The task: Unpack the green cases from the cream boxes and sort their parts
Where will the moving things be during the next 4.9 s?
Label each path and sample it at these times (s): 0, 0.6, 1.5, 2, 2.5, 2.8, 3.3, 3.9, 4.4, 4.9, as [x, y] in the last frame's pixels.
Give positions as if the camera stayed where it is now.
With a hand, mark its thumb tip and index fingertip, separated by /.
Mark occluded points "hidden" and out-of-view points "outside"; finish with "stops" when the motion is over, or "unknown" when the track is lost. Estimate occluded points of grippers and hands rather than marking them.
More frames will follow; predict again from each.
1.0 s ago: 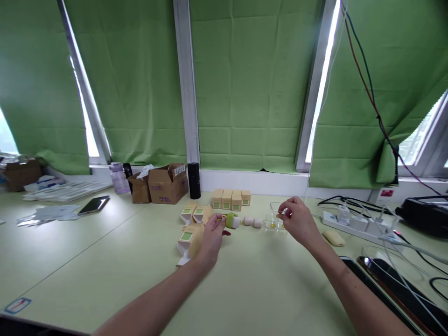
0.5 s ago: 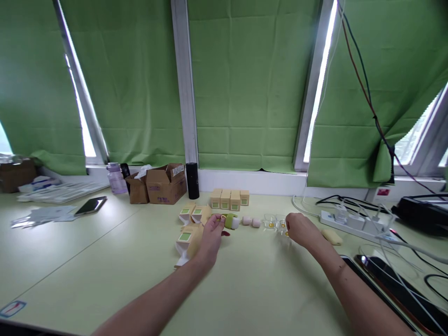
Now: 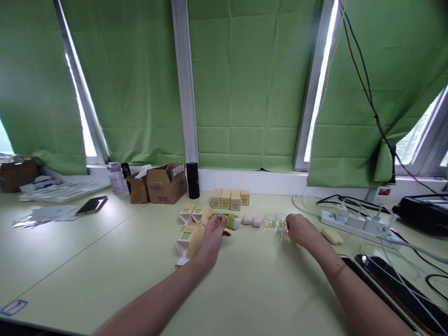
green case shell: [230, 221] [233, 227] [247, 222] [248, 224] [241, 227] [240, 229] stops
white rounded insert: [237, 223] [239, 229] [254, 223] [250, 226] [246, 229] stops
small gold ring fitting: [224, 218] [229, 220] [238, 222] [238, 222] hidden hidden hidden hidden hidden hidden
left hand: [229, 217]/[227, 222] [232, 221]/[230, 226] [233, 220]/[233, 234] [233, 219]/[230, 224] [241, 228]/[241, 217] [243, 228]/[243, 221] [243, 230]/[245, 225] [242, 233]/[246, 226] [240, 231]/[245, 227] [242, 240]/[245, 223]
right hand: [296, 231]/[290, 230] [260, 227]/[252, 220] [254, 222]/[250, 219] [255, 221]/[250, 223] [246, 232]/[244, 225] [248, 236]/[243, 224] [249, 237]/[241, 224] [249, 238]/[240, 224] [249, 237]/[239, 223] [249, 235]/[243, 223]

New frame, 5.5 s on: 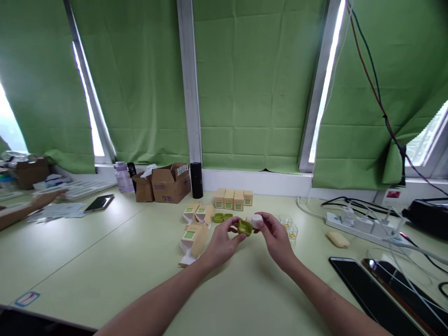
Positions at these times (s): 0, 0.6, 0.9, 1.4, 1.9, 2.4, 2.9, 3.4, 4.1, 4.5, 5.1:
green case shell: [245, 228] [240, 221] [240, 220] [240, 221] [240, 221] [240, 220] [240, 220] [241, 221] [245, 224] [248, 228] [251, 228]
left hand: [245, 235]/[244, 222] [241, 228]/[238, 214] [240, 228]/[237, 214] [240, 227]/[237, 214] [240, 228]/[237, 214] [240, 228]/[237, 214] [240, 228]/[238, 214] [241, 230]/[238, 215] [246, 229]/[241, 225] [247, 232]/[250, 232] [247, 230]/[243, 220]
right hand: [258, 220]/[255, 216] [266, 214]/[262, 212] [257, 221]/[260, 207] [269, 224]/[264, 215] [267, 233]/[257, 227] [268, 232]/[258, 224] [272, 233]/[258, 223] [269, 228]/[257, 219] [248, 237]/[250, 219] [250, 235]/[251, 221] [252, 237]/[254, 221]

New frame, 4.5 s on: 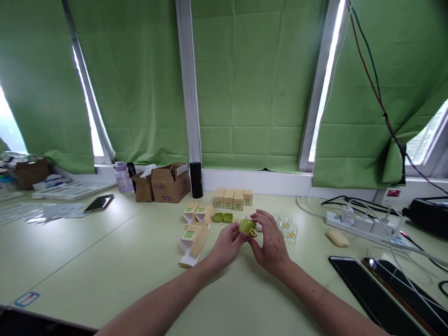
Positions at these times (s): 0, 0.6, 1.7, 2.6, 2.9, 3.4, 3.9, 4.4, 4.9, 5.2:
small gold ring fitting: [253, 232] [247, 227] [243, 228] [242, 233] [242, 233] [242, 232] hidden hidden hidden hidden
left hand: [247, 232]/[250, 231] [246, 230]/[243, 220] [244, 232]/[245, 228] [242, 233]/[244, 235] [242, 233]/[244, 236] [243, 234]/[244, 236] [245, 233]/[245, 219] [246, 234]/[246, 222] [245, 238]/[246, 224] [244, 239]/[247, 225]
right hand: [250, 234]/[251, 221] [252, 237]/[253, 221] [252, 238]/[249, 222] [250, 242]/[246, 225] [250, 242]/[246, 226] [250, 242]/[246, 225] [254, 241]/[243, 223] [255, 239]/[251, 218] [257, 236]/[251, 221] [255, 233]/[247, 229]

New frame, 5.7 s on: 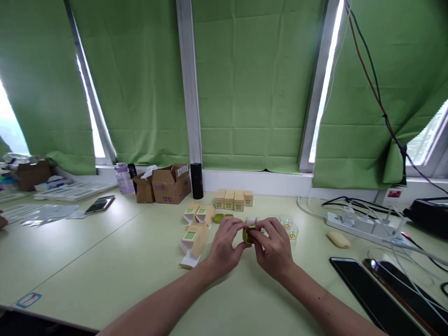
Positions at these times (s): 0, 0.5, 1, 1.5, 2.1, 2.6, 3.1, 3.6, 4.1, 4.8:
green case shell: [248, 235] [249, 235] [248, 233] [248, 232] [248, 231] [232, 216] [229, 214] stops
left hand: [246, 240]/[249, 228] [246, 239]/[250, 228] [245, 238]/[249, 227] [245, 238]/[248, 226] [243, 236]/[247, 225] [232, 222]/[229, 211] [230, 220]/[225, 209] [231, 221]/[226, 209] [229, 214]/[225, 208] [224, 211]/[228, 216]
right hand: [257, 234]/[249, 235] [256, 233]/[251, 239] [256, 233]/[251, 241] [255, 235]/[251, 241] [255, 235]/[251, 243] [256, 227]/[252, 230] [244, 227]/[243, 230] [244, 226]/[241, 228] [241, 240]/[239, 242] [234, 262]/[233, 265]

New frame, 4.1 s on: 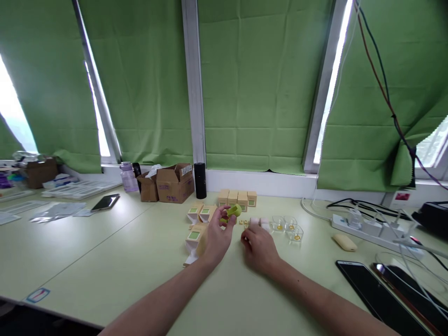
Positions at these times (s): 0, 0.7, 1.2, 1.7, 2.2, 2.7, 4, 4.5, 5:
green case shell: [234, 211] [235, 212] [235, 212] [235, 227] stops
left hand: [235, 215]/[230, 208] [230, 211]/[234, 216] [234, 215]/[235, 218] [229, 231]/[233, 239] [227, 232]/[232, 238] [224, 232]/[230, 235] [240, 238]/[240, 245] stops
right hand: [246, 240]/[244, 243] [240, 263]/[239, 266] [240, 263]/[239, 265] [240, 263]/[239, 265] [240, 263]/[240, 265] [240, 263]/[238, 265] [258, 207]/[254, 206] [255, 201]/[253, 187] [254, 203]/[253, 195]

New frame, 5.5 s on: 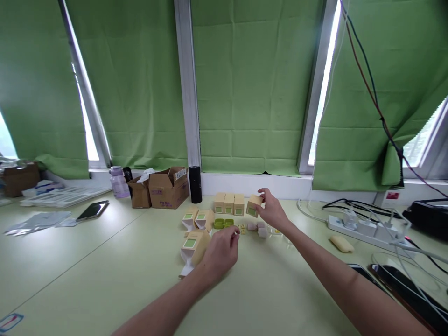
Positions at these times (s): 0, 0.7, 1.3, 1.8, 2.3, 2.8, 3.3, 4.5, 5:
cream box with green label: [254, 206] [251, 246] [253, 247] [251, 249] [251, 248] [250, 240] [251, 237] [256, 239] [257, 240]
left hand: [236, 236]/[240, 238] [234, 242]/[245, 232] [238, 244]/[247, 237] [231, 245]/[240, 245] [248, 256]/[247, 233] [250, 252]/[245, 232] [246, 244]/[251, 239] [248, 251]/[248, 232] [249, 251]/[254, 233]
right hand: [257, 206]/[258, 194] [259, 261]/[255, 239] [262, 253]/[261, 239] [265, 242]/[265, 238] [268, 239]/[266, 235] [266, 235]/[265, 231] [263, 250]/[262, 232] [269, 236]/[267, 225] [281, 235]/[266, 224]

